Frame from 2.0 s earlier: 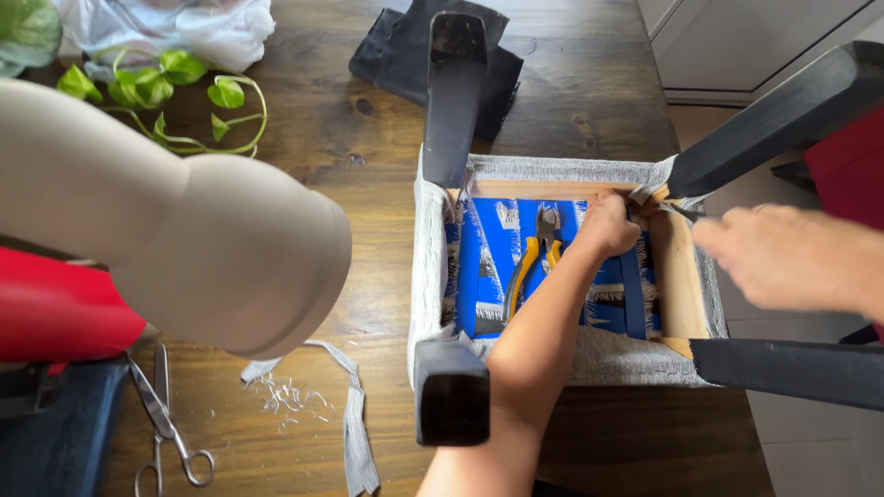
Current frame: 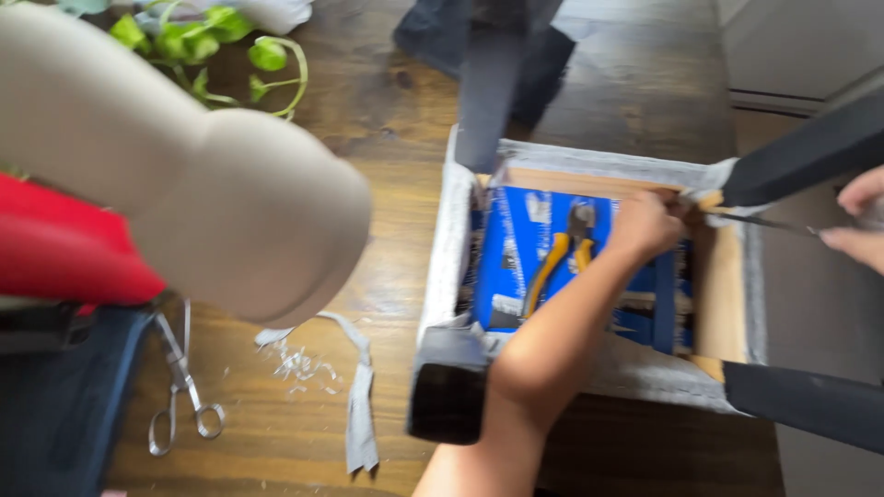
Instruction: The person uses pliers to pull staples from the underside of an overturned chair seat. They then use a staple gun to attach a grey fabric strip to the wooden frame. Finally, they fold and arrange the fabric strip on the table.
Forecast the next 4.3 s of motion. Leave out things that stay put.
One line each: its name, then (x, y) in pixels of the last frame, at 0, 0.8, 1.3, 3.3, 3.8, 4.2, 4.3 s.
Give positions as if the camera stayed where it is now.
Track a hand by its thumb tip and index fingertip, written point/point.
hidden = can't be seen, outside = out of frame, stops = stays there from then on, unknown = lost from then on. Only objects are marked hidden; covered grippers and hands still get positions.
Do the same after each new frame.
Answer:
metal prying tool with a ring-shaped end: hidden (788, 214) (766, 241) hidden hidden hidden hidden
grey fabric strip: (687, 197) (693, 197) (696, 193) (698, 197) (703, 197) stops
left hand: (679, 217)/(681, 209) (698, 198)/(686, 205) (699, 195)/(686, 206) (713, 221)/(686, 228) (715, 223)/(707, 220) (704, 224)/(709, 214) (700, 220)/(706, 213)

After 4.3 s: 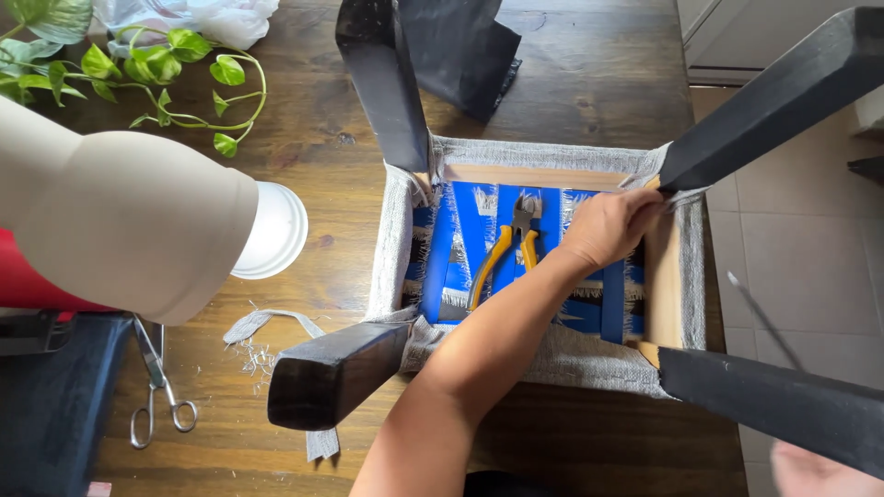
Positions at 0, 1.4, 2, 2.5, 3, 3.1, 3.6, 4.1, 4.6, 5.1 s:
yellow-handled pliers: (517, 237) (517, 237) (518, 239) (509, 251) (634, 209) (672, 221) (716, 225) (713, 209) (690, 209) (684, 210)
grey fabric strip: (660, 191) (640, 190) (641, 198) stops
left hand: (655, 210)/(662, 203) (645, 201)/(638, 199) (541, 257)/(496, 234) (522, 242)/(503, 232) (649, 216)/(648, 172) (681, 230)/(694, 198) (663, 261)/(655, 244) (604, 255)/(643, 195) (602, 261)/(652, 195) (636, 244)/(669, 238)

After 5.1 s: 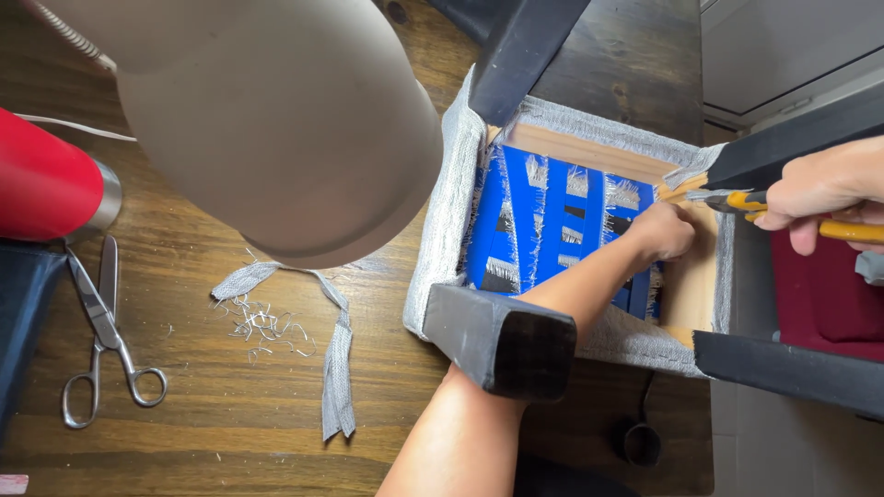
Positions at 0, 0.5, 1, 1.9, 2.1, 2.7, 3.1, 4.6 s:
yellow-handled pliers: (757, 208) (763, 220) (757, 216) (730, 227) (737, 221) (742, 212) (717, 229) (788, 291)
left hand: (672, 236)/(694, 234) (690, 212)/(701, 222) (664, 227)/(694, 219) (664, 222)/(691, 209) (667, 217)/(692, 208) (667, 211)/(691, 204) (663, 212)/(693, 206) (680, 219)/(679, 233)
right hand: (761, 221)/(814, 255) (770, 233)/(813, 269) (760, 222)/(789, 263) (740, 250)/(779, 235) (739, 243)/(783, 239) (723, 226)/(786, 243) (749, 240)/(769, 222) (800, 309)/(777, 315)

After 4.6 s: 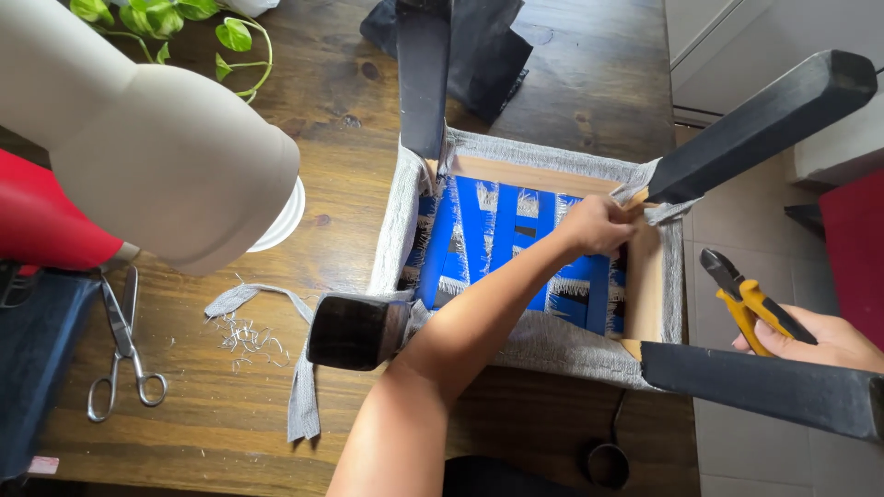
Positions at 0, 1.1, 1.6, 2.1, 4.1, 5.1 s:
yellow-handled pliers: (746, 301) (700, 236) (676, 217) (660, 225) (786, 355) (759, 36)
grey fabric strip: (666, 213) (666, 213) (666, 213) (666, 213) (666, 213) (660, 133)
left hand: (624, 233)/(626, 246) (677, 233)/(674, 249) (677, 225)/(672, 228) (653, 245)/(655, 249) (308, 333)/(293, 344) (577, 212)/(580, 190)
right hand: (751, 319)/(736, 328) (695, 242)/(729, 264) (674, 228)/(720, 237) (671, 263)/(697, 261) (791, 354)/(778, 351) (753, 62)/(747, 68)

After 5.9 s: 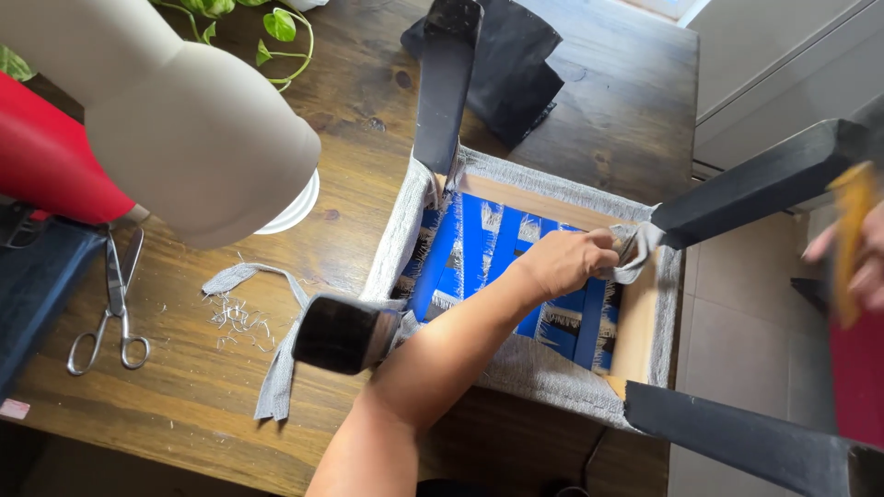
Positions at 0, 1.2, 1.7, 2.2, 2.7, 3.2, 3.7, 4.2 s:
yellow-handled pliers: (852, 228) (658, 302) (665, 292) (681, 292) (687, 296) (691, 299) (662, 283) (660, 282)
grey fabric strip: (634, 251) (619, 238) (609, 226) (629, 247) (653, 296) (657, 291) (626, 278) (616, 279)
left hand: (609, 274)/(603, 274) (610, 251)/(587, 260) (604, 245)/(596, 253) (609, 277)/(606, 285) (633, 314)/(646, 311) (636, 318)/(654, 311) (623, 327)/(638, 330) (644, 356)/(653, 345)
right hand: (845, 233)/(813, 213) (646, 329)/(658, 323) (672, 322)/(659, 310) (699, 323)/(684, 318) (702, 307)/(685, 325) (678, 297)/(663, 305) (654, 302)/(652, 313) (660, 312)/(660, 310)

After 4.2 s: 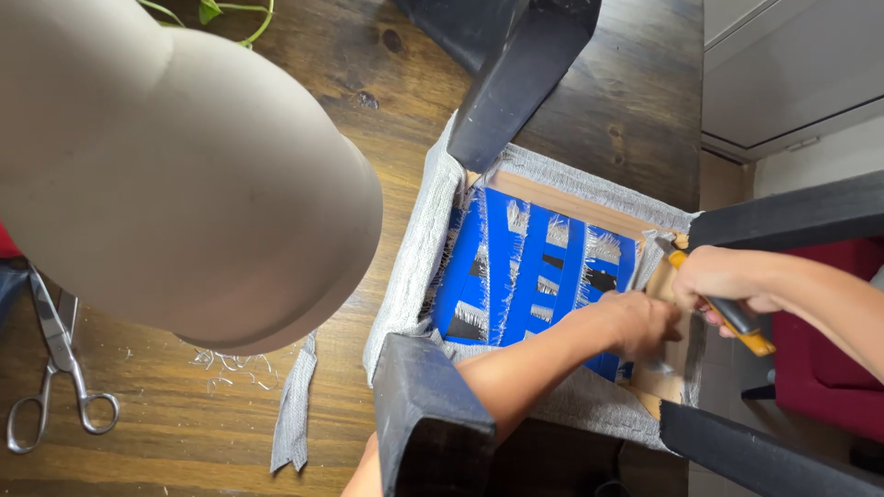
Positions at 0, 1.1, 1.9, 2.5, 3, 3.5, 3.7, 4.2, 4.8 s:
yellow-handled pliers: (698, 280) (699, 293) (687, 293) (698, 295) (700, 288) (711, 285) (724, 284) (716, 288) (696, 269)
grey fabric strip: (644, 273) (661, 249) (653, 247) (653, 242) (658, 242) (664, 242) (663, 241) (663, 242) (651, 243)
left hand: (677, 354)/(679, 338) (649, 268)/(640, 281) (629, 270)/(630, 278) (634, 268)/(640, 277) (627, 269)/(633, 277) (631, 267)/(652, 248) (630, 267)/(652, 255) (634, 270)/(654, 262) (637, 285)/(645, 283)
right hand: (699, 312)/(697, 309) (676, 289)/(678, 298) (668, 293)/(664, 307) (682, 282)/(689, 308) (692, 302)/(680, 301) (702, 294)/(691, 305) (709, 291)/(701, 305) (686, 290)/(701, 314) (693, 285)/(708, 285)

